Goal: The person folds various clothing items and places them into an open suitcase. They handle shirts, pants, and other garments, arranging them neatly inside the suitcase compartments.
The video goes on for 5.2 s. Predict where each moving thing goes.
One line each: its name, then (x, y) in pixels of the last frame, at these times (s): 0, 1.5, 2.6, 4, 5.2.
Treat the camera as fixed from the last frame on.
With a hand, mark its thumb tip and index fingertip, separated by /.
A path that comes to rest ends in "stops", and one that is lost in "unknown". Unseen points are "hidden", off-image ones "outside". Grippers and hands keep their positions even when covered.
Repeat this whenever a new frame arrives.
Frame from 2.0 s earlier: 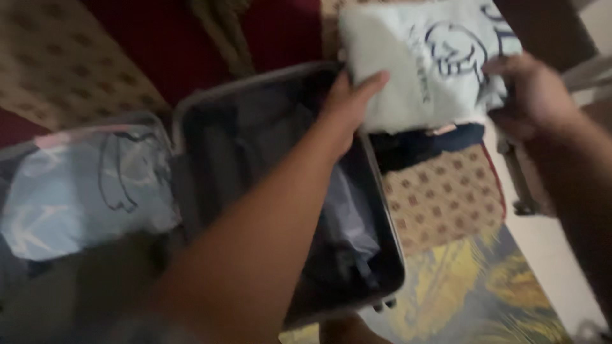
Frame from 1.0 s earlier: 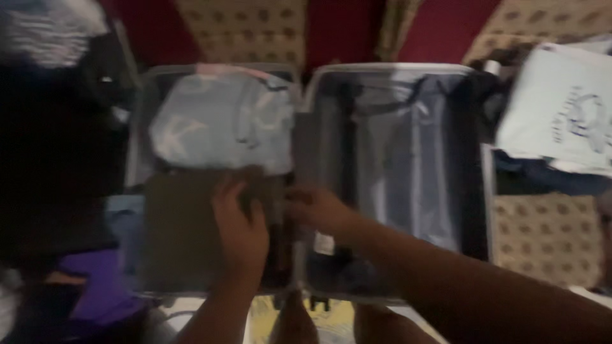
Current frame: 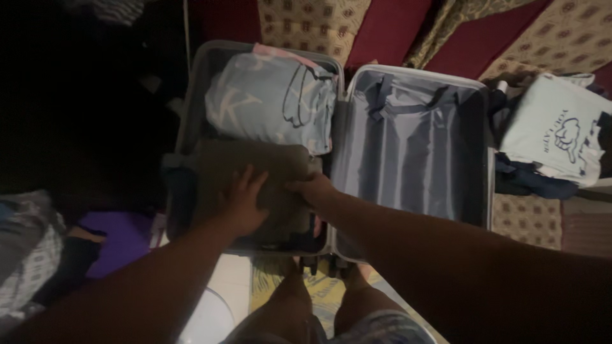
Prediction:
olive green folded garment: (254, 189) (362, 179) (419, 215) (375, 203) (384, 204)
navy garment with grey-blue band: (180, 191) (180, 191) (180, 191) (180, 191) (260, 192)
left hand: (265, 214)/(263, 174) (384, 204)/(413, 205) (437, 176)/(426, 181) (388, 225)/(393, 181) (251, 223)/(243, 196)
right hand: (285, 183)/(294, 181) (532, 242)/(444, 184) (496, 215)/(481, 203) (405, 232)/(400, 213) (325, 215)/(322, 229)

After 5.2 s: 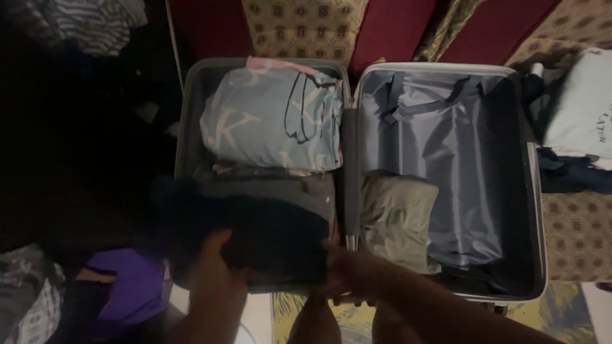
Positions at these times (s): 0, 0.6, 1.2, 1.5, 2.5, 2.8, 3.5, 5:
navy garment with grey-blue band: (251, 227) (406, 172) (410, 114) (436, 110) (437, 104) stops
grey garment with small pink print: (287, 176) (287, 176) (287, 176) (287, 176) (287, 176) (269, 203) (271, 210) (558, 178)
left hand: (239, 269)/(230, 237) (399, 129)/(397, 133) (421, 118)/(395, 117) (451, 129)/(443, 77) (296, 197)/(272, 183) (292, 204)/(270, 181) (235, 220)/(242, 205) (521, 202)/(523, 146)
right hand: (325, 251)/(324, 265) (554, 180)/(498, 195) (473, 96)/(501, 48) (449, 138)/(453, 97) (350, 196)/(347, 191) (315, 199)/(325, 194) (302, 209)/(290, 204) (532, 246)/(525, 237)

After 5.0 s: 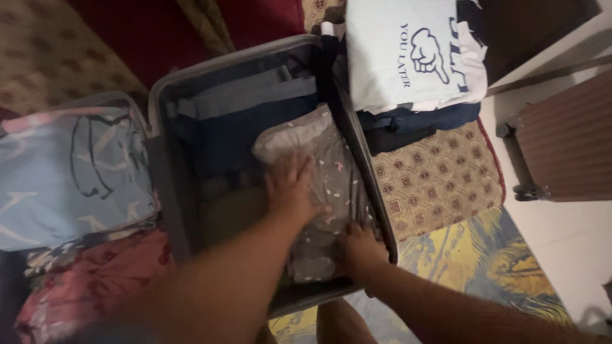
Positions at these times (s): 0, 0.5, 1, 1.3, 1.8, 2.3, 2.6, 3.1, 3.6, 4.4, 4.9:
grey garment with small pink print: (320, 191) (294, 202) (218, 254) stops
pink cherry-print garment: (96, 282) (96, 282) (96, 282) (41, 330) outside hidden hidden outside outside (45, 339) outside
left hand: (324, 212)/(306, 154) (262, 206)/(256, 173) (98, 304)/(93, 291) (81, 318)/(80, 297) outside unknown
right hand: (339, 260)/(335, 250) (318, 263)/(324, 253) outside/(106, 310) (110, 317)/(138, 281) outside unknown

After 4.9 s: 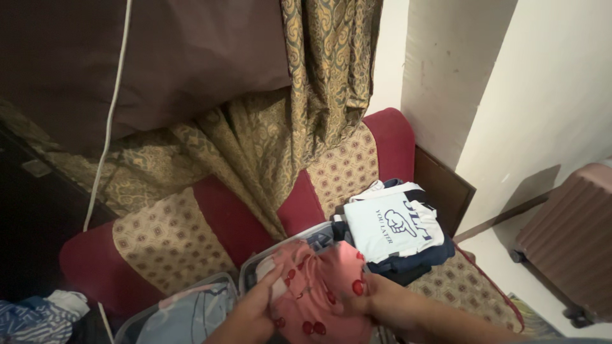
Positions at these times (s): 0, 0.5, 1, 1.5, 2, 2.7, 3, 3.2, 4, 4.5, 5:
pink cherry-print garment: (318, 291) (321, 292) (316, 294) (317, 294) (320, 293) (323, 300) (337, 316) (352, 329) (378, 328) stops
left hand: (279, 320)/(288, 267) (285, 323)/(295, 267) (284, 320)/(290, 275) (279, 336)/(289, 273) (284, 332)/(291, 269) (285, 278)/(293, 278) (309, 278)/(311, 277) (330, 295)/(328, 293) (377, 337)/(353, 302) outside/(304, 340) outside
right hand: (336, 309)/(323, 290) (338, 305)/(326, 291) (338, 311)/(323, 297) (338, 311)/(327, 294) (340, 309)/(325, 296) (348, 299)/(344, 294) (366, 311)/(360, 310) (381, 337)/(374, 328) outside outside outside

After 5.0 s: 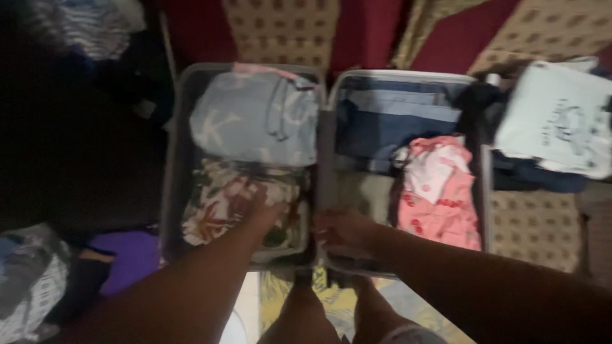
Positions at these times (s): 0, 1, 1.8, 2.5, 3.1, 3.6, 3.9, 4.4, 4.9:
white floral-print garment: (244, 210) (237, 206) (415, 107) (417, 100) (406, 104) (408, 96) stops
white T-shirt with gold lettering: hidden hidden (261, 200) (261, 200) (261, 200) (261, 200) (255, 209) (245, 211) (398, 162)
left hand: (285, 204)/(266, 185) (233, 198)/(236, 193) (420, 124)/(419, 115) (385, 163)/(372, 148) (324, 166)/(321, 155) (280, 164)/(274, 157) (255, 211)/(239, 200) (245, 210)/(257, 217) (355, 141)/(376, 144)
right hand: (319, 223)/(318, 222) (269, 205)/(263, 228) (457, 130)/(451, 125) (409, 135)/(413, 108) (404, 117)/(402, 99) (320, 144)/(320, 129) (285, 206)/(305, 193) (287, 229)/(267, 208) (437, 208)/(412, 196)

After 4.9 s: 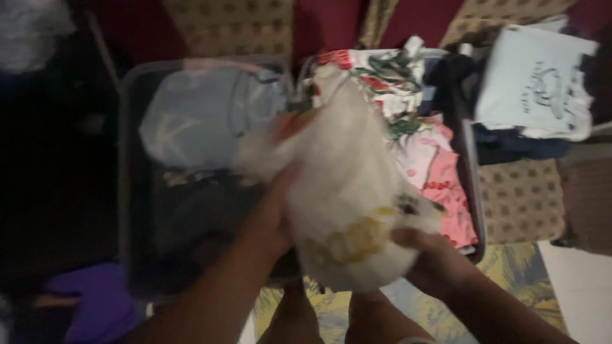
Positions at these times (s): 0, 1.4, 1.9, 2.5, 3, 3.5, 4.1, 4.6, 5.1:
white T-shirt with gold lettering: (344, 186) (430, 177) (430, 196) (438, 161) (423, 173) (420, 180) stops
light blue letter-print garment: (212, 117) (212, 117) (212, 117) (212, 117) (212, 117) (208, 118) (210, 122) (203, 66) (331, 137)
left hand: (293, 166)/(321, 162) (462, 185)/(466, 129) (466, 199)/(456, 139) (453, 189)/(469, 145) (254, 148)/(229, 132) (236, 142)/(225, 131) (202, 122)/(192, 100) (160, 91)/(170, 76) (292, 102)/(320, 113)
right hand: (397, 233)/(369, 216) (449, 200)/(468, 149) (454, 141)/(452, 131) (454, 210)/(464, 169) (378, 205)/(384, 171) (288, 220)/(281, 188) (268, 217)/(261, 199) (280, 164)/(287, 150) (398, 130)/(344, 137)

